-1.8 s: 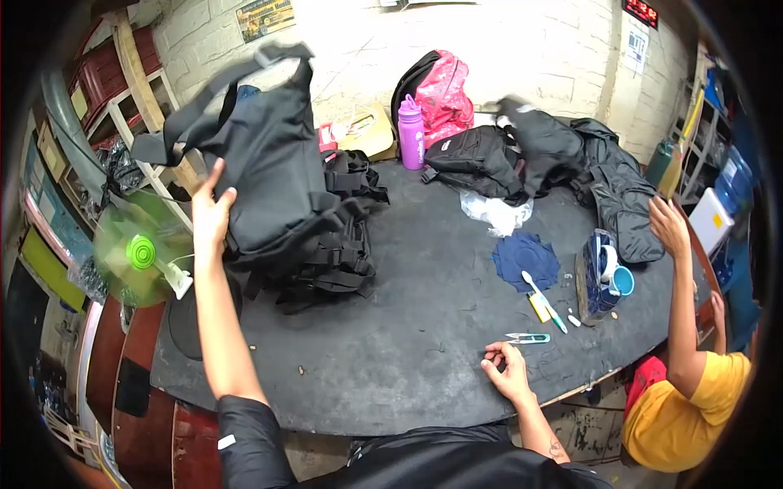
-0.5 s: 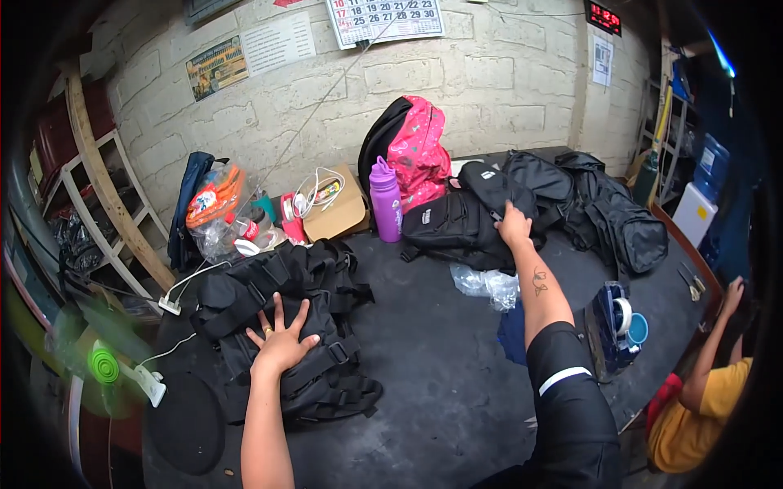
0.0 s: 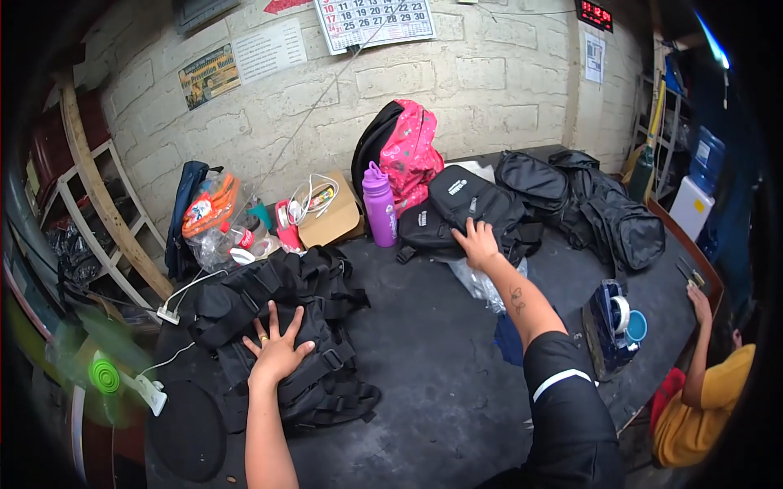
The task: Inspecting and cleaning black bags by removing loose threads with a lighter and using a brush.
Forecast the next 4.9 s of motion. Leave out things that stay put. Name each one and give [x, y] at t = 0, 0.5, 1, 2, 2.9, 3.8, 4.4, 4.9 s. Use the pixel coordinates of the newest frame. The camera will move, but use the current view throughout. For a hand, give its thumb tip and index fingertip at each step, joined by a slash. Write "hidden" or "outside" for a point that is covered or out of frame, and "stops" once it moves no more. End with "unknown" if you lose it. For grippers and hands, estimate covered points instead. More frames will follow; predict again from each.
black Yamaha bag: [475, 204] [454, 230] [466, 306] [482, 469] [477, 481] [481, 470] [490, 430] [478, 446]
black Yamaha bag: [434, 232] [431, 265] [507, 361] stops
right hand: [471, 254]/[455, 231] [463, 223]/[459, 220] [461, 353]/[451, 337] [518, 393]/[530, 393] [532, 417]/[551, 400] [475, 379]/[479, 370] [526, 375]/[512, 373] [498, 385]/[485, 384]

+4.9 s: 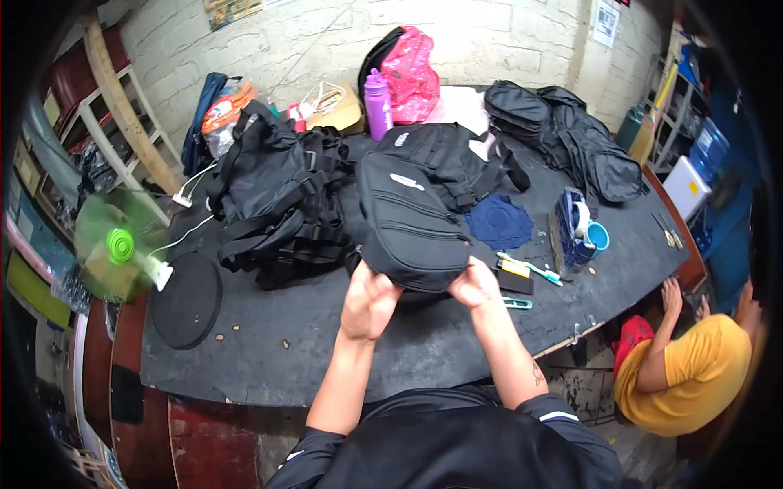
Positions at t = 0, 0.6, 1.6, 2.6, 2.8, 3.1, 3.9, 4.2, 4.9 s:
black Yamaha bag: [411, 220] [369, 241] [386, 246] [391, 254] [393, 255] [401, 256] [393, 259] [393, 256] [388, 254]
teal thread snips: [516, 303] [512, 296] [447, 264] [448, 259] [457, 257] [481, 265] [449, 262] [453, 257] [439, 255]
left hand: [388, 276]/[395, 237] [404, 269]/[387, 239] [421, 276]/[408, 244] [423, 267]/[417, 251] [422, 264]/[414, 249] [431, 272]/[420, 252] [427, 254]/[425, 249] [423, 241]/[421, 243] [423, 239]/[422, 243]
right hand: [456, 245]/[444, 241] [506, 300]/[509, 289] [436, 268]/[454, 263] [442, 264]/[458, 261] [444, 266]/[457, 261] [477, 248]/[472, 249] [429, 268]/[438, 260] [443, 258]/[461, 242] [441, 261]/[449, 254]

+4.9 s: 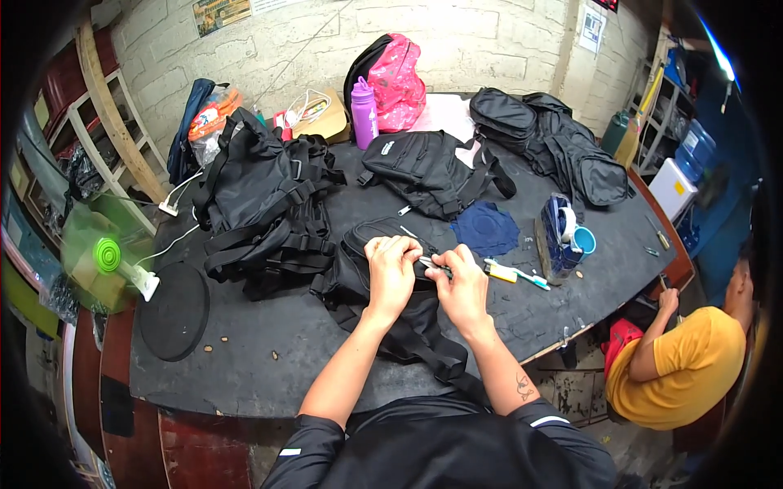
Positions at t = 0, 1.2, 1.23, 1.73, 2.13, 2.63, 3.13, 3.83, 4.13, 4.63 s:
black Yamaha bag: [382, 264] [382, 259] [381, 260] [383, 269] [387, 265] [365, 265] [375, 267] [382, 263] [394, 269] [390, 269]
teal thread snips: [434, 265] [464, 275] [458, 276] [417, 255] [439, 264] [468, 275] [439, 282] [431, 285] [454, 272] [492, 249]
left hand: [417, 249]/[415, 252] [358, 293]/[358, 287] [359, 293]/[358, 287] [398, 281]/[383, 253] [403, 279]/[391, 253] [409, 284]/[365, 243] [390, 286]/[371, 250] [403, 290]/[379, 246] [398, 290]/[374, 247] [395, 288]/[373, 247]
right hand: [433, 270]/[442, 264] [455, 272]/[455, 266] [451, 272]/[449, 268] [419, 271]/[422, 258] [420, 274]/[423, 264] [438, 287]/[447, 259] [417, 286]/[419, 271] [421, 284]/[423, 278] [453, 242]/[454, 240] [465, 252]/[466, 246]

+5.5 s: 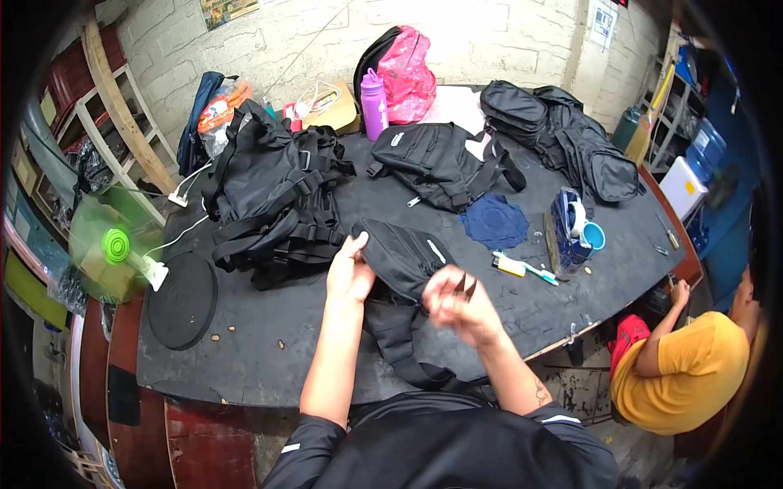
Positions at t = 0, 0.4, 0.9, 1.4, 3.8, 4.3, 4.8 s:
black Yamaha bag: [401, 258] [431, 198] [365, 235] [358, 243] hidden hidden [389, 272]
teal thread snips: [462, 290] [511, 237] [467, 261] [502, 257] [490, 248] [473, 254] [469, 242]
left hand: [362, 231]/[374, 220] [382, 262]/[390, 226] [338, 258]/[356, 232] [326, 254]/[351, 227] unknown
right hand: [449, 294]/[437, 291] [507, 223]/[491, 235] [453, 256]/[446, 269] [469, 251]/[471, 262] [461, 242]/[468, 242] [463, 243]/[469, 244] [468, 249]/[460, 227]

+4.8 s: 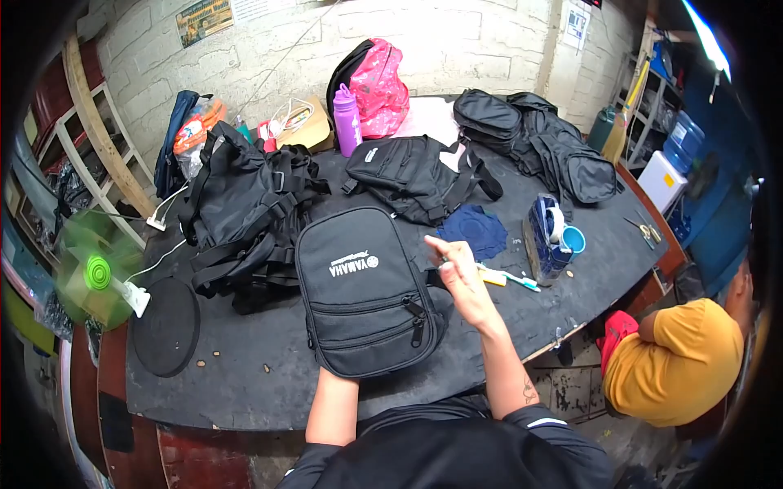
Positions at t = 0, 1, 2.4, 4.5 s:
black Yamaha bag: [365, 292] hidden hidden [334, 267]
teal thread snips: [443, 258] [433, 271] [464, 297] [448, 296]
right hand: [442, 266]/[433, 244] [430, 276]/[429, 261] [436, 298]/[441, 296] [436, 297]/[448, 288]

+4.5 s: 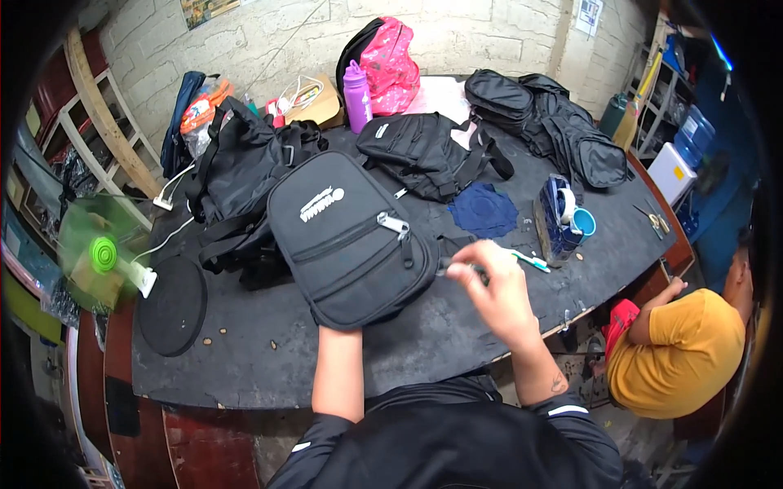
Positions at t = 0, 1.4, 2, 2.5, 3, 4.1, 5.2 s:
black Yamaha bag: [347, 240] [382, 332] [379, 332] [374, 329] [371, 330] [369, 324] [370, 322]
teal thread snips: [462, 270] [459, 267] [479, 251] [463, 264] [439, 285] [429, 284] [446, 267]
left hand: [312, 250]/[338, 223] [372, 284]/[372, 266] [423, 316]/[418, 304] [427, 307]/[423, 301] [408, 311]/[406, 306] [408, 306]/[404, 302] [418, 301]/[413, 297]
right hand: [450, 270]/[462, 262] [440, 265]/[445, 273] [465, 247]/[462, 255] [449, 260]/[446, 266] [435, 293]/[430, 281] [428, 290]/[429, 280] [451, 264]/[444, 262]

